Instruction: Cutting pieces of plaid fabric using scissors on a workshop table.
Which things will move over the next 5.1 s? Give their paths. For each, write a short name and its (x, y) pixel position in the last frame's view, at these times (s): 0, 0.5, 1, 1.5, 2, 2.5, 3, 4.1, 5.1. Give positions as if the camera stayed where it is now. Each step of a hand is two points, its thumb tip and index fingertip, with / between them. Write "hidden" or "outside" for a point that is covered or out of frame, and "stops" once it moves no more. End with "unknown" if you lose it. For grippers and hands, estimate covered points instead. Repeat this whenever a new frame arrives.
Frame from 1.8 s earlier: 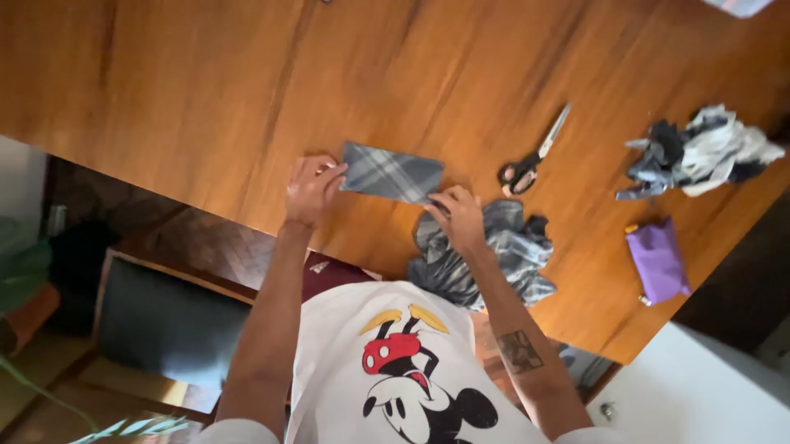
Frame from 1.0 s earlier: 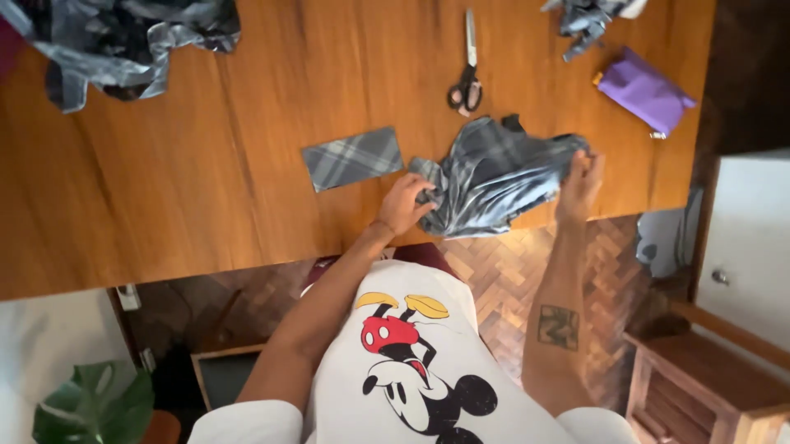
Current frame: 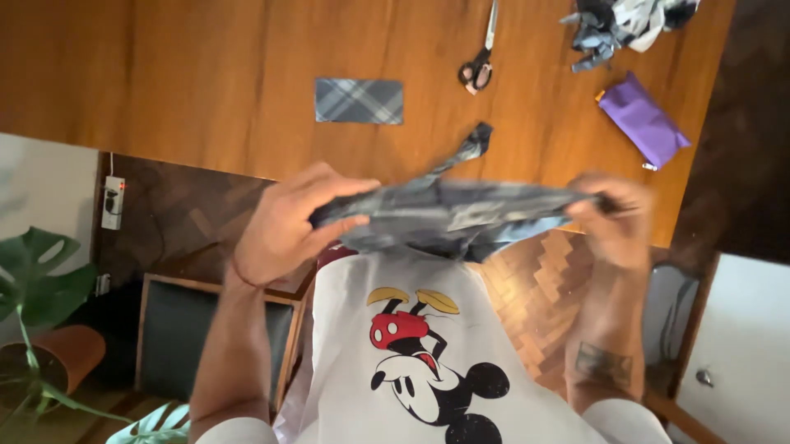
large gray plaid fabric piece: (457, 216) (390, 254) (463, 275) (405, 171) (394, 166) (390, 166) (390, 166) (390, 171) (389, 172)
left hand: (367, 222)/(372, 186) (412, 231)/(407, 203) (335, 255)/(341, 241) (350, 136)/(340, 143) (329, 128)/(326, 142) (324, 125)/(321, 137) (321, 127)/(320, 137) (322, 142)/(323, 153) (320, 142)/(322, 153)
right hand: (573, 208)/(578, 192) (439, 251)/(441, 204) (675, 311)/(658, 291) (479, 130)/(475, 139) (451, 133)/(454, 139) (451, 131)/(452, 140) (445, 131)/(448, 141) (452, 143)/(449, 150) (452, 143)/(450, 145)

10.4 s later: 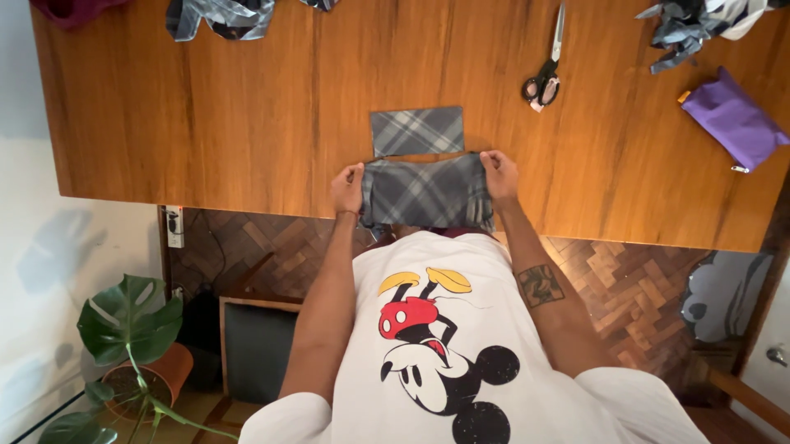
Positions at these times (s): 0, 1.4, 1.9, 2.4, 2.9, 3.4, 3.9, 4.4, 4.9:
left hand: (361, 163)/(364, 170) (381, 194)/(382, 184) (372, 166)/(370, 165) (373, 165)/(369, 165) (369, 165)/(368, 167) (359, 164)/(360, 166) (373, 171)/(365, 175) (377, 174)/(371, 171) (403, 212)/(404, 184)
right hand: (483, 152)/(481, 156) (468, 212)/(470, 208) (483, 159)/(479, 160) (477, 177)/(471, 177) (480, 148)/(484, 149) (479, 147)/(487, 149) (474, 156)/(483, 158) (473, 161)/(480, 159) (457, 204)/(443, 181)

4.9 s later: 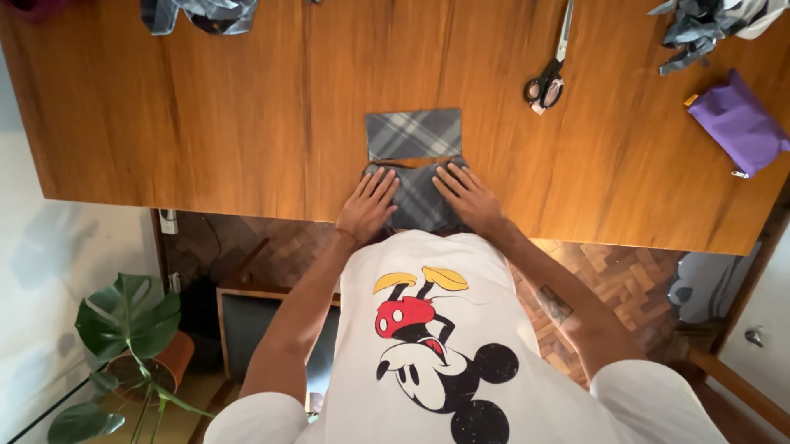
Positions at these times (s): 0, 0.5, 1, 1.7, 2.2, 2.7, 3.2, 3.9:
left hand: (395, 209)/(397, 180) (412, 206)/(399, 172) (408, 202)/(395, 172) (404, 201)/(388, 173) (406, 200)/(388, 168) stops
right hand: (451, 202)/(436, 178) (440, 201)/(438, 173) stops

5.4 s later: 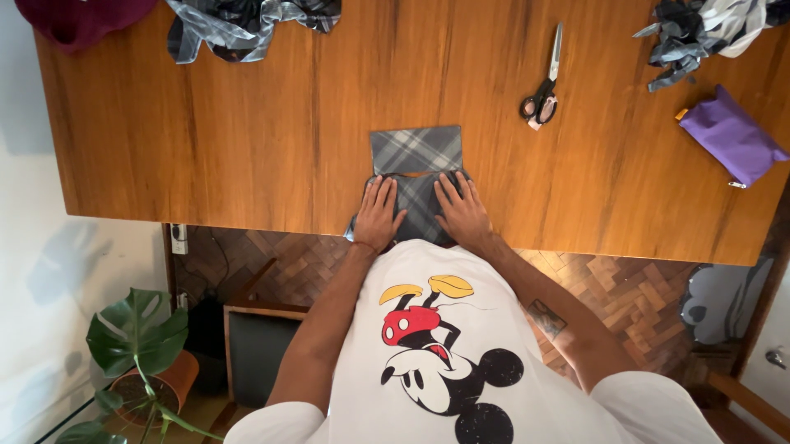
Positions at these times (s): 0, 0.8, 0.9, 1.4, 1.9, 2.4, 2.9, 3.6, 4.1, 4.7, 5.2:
small gray plaid fabric rectangle: (416, 149) (416, 149) (416, 149) (416, 149) (416, 149) (416, 149) (497, 141) (478, 130) (477, 124) (478, 131) (472, 139)
large gray plaid fabric piece: (417, 208) (429, 208) (439, 222) (648, 277) (754, 184) (636, 148) stops
left hand: (406, 211)/(393, 180) (403, 205)/(395, 201) (439, 218)/(432, 206) (553, 287)/(588, 245) (608, 230)/(613, 204) (483, 229)/(473, 207) (429, 193)/(427, 191) (409, 145)/(407, 147) (419, 134)/(411, 117) (417, 139)/(415, 136) (418, 163)/(415, 158)
right hand: (438, 219)/(438, 184) (452, 211)/(453, 203) (448, 230)/(444, 217) (649, 307)/(635, 279) outside (514, 189)/(514, 148) (503, 171)/(500, 140) (500, 161)/(496, 147) (503, 125)/(506, 107) (504, 139)/(508, 134) (505, 156)/(507, 150)

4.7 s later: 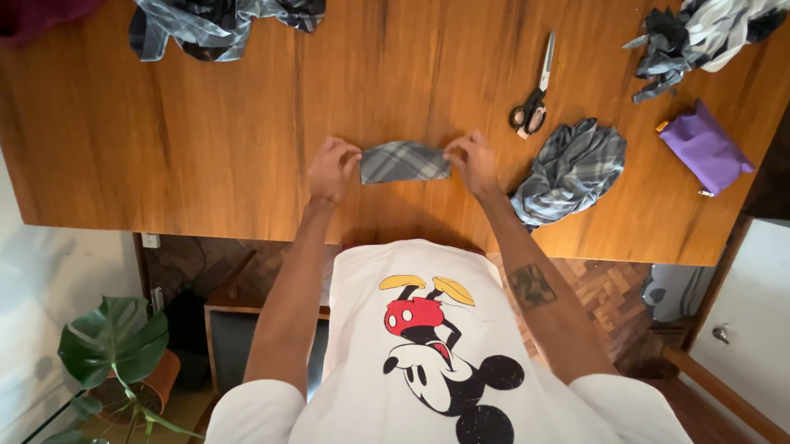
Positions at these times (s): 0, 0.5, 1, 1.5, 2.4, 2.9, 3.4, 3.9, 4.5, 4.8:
left hand: (357, 155)/(355, 152) (359, 178)/(356, 173) (361, 180)/(358, 177) (361, 177)/(358, 172) (356, 147)/(343, 135) (356, 148)/(343, 138) (353, 149)/(343, 139) (355, 149)/(343, 138) (366, 161)/(364, 140) (362, 160)/(362, 140)
right hand: (446, 156)/(450, 151) (447, 173)/(449, 167) (444, 175)/(447, 170) (443, 168)/(447, 163) (452, 149)/(462, 139) (451, 154)/(461, 146) (442, 168)/(444, 134) (484, 139)/(492, 125) (530, 107)/(546, 109) (526, 108)/(554, 88)

